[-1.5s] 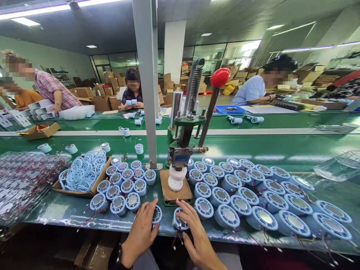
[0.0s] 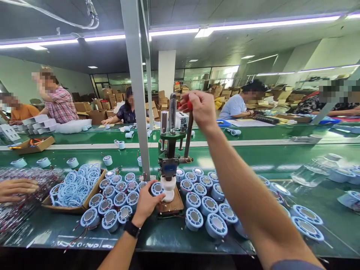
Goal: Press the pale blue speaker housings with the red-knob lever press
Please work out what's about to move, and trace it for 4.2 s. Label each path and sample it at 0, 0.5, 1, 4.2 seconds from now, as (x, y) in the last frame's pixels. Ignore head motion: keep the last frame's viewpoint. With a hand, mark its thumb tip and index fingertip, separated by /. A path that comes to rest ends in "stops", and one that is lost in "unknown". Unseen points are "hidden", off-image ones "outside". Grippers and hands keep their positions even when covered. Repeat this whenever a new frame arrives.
red-knob press lever: (190, 125) (204, 147) (198, 132) (199, 122)
pale blue speaker housing: (157, 190) (166, 192) (166, 194) hidden
left hand: (164, 194)/(159, 182) (172, 197)/(165, 177) (166, 206)/(159, 183) (141, 247)/(144, 219)
right hand: (192, 88)/(184, 91) (214, 133)/(199, 135) (198, 119)/(196, 104) (200, 182)/(197, 179)

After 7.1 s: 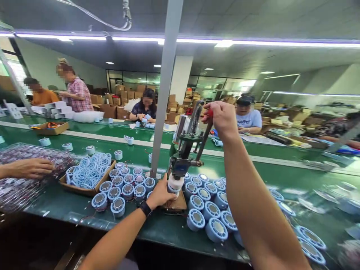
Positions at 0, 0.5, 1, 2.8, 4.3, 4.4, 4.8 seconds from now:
red-knob press lever: (206, 135) (220, 184) (208, 131) stops
pale blue speaker housing: (174, 188) (173, 188) (174, 190) (247, 202) hidden hidden hidden
pale blue slotted ring: hidden hidden hidden (155, 216) (156, 219) (156, 222) (156, 224)
left hand: (175, 197)/(172, 173) (176, 197)/(168, 173) (173, 200)/(168, 174) (156, 223)/(160, 217) (157, 228)/(160, 213) (156, 233)/(159, 215) (153, 236)/(160, 216)
right hand: (222, 93)/(209, 104) (230, 206)/(229, 200) (187, 176)/(203, 163) (237, 197)/(241, 186) unknown

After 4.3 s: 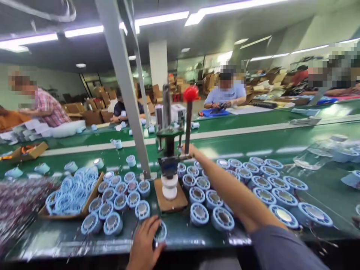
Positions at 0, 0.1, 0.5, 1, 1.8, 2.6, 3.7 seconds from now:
pale blue speaker housing: hidden hidden (186, 250) (181, 239) (169, 238) (159, 196) (170, 194)
pale blue slotted ring: (159, 231) (160, 234) (159, 238) (161, 239) (168, 235) (158, 194) hidden
left hand: (161, 241)/(162, 223) (161, 247)/(161, 225) (159, 252)/(162, 226) (162, 252)/(161, 223) (168, 249)/(163, 219) (166, 202)/(161, 187) (165, 227)/(161, 202)

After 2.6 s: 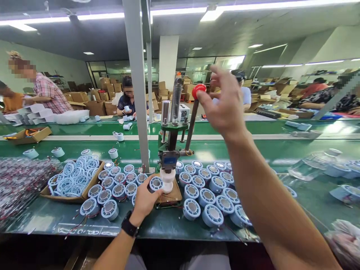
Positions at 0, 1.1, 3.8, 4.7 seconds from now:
pale blue speaker housing: (156, 185) (167, 185) hidden hidden
pale blue speaker housing: hidden hidden (206, 225) (161, 221)
pale blue slotted ring: hidden hidden (148, 218) (160, 218)
left hand: (163, 191)/(159, 177) (158, 213)/(158, 191) (148, 228)/(152, 205) (160, 226)/(160, 201)
right hand: (197, 98)/(200, 82) (190, 125)/(200, 105) (178, 193)/(169, 189) (164, 229)/(164, 205)

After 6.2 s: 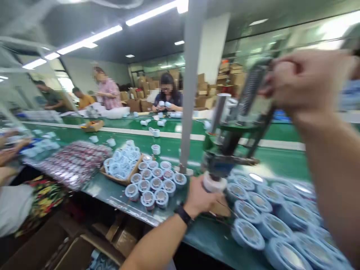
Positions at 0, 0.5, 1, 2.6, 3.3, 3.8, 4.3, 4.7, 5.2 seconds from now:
red-knob press lever: hidden hidden (266, 120) (273, 115) stops
pale blue speaker housing: hidden hidden hidden hidden hidden (269, 216) (208, 231) (194, 223) (193, 223)
pale blue slotted ring: hidden hidden hidden hidden (185, 214) (185, 212) (183, 215) (193, 220) (193, 221)
left hand: (224, 198)/(216, 181) (224, 203)/(195, 172) (216, 200)/(200, 173) unknown

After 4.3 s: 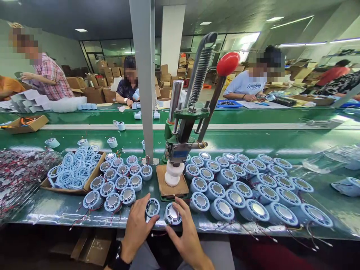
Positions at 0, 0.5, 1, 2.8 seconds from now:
pale blue speaker housing: (173, 214) (161, 211) (161, 211) (172, 177)
pale blue slotted ring: (152, 207) (160, 208) (161, 209) hidden
left hand: (153, 211)/(149, 194) (159, 216)/(156, 190) (163, 216)/(158, 198) (176, 187)/(166, 161)
right hand: (173, 221)/(171, 204) (165, 217)/(163, 199) (184, 197)/(173, 176) (191, 152)/(210, 132)

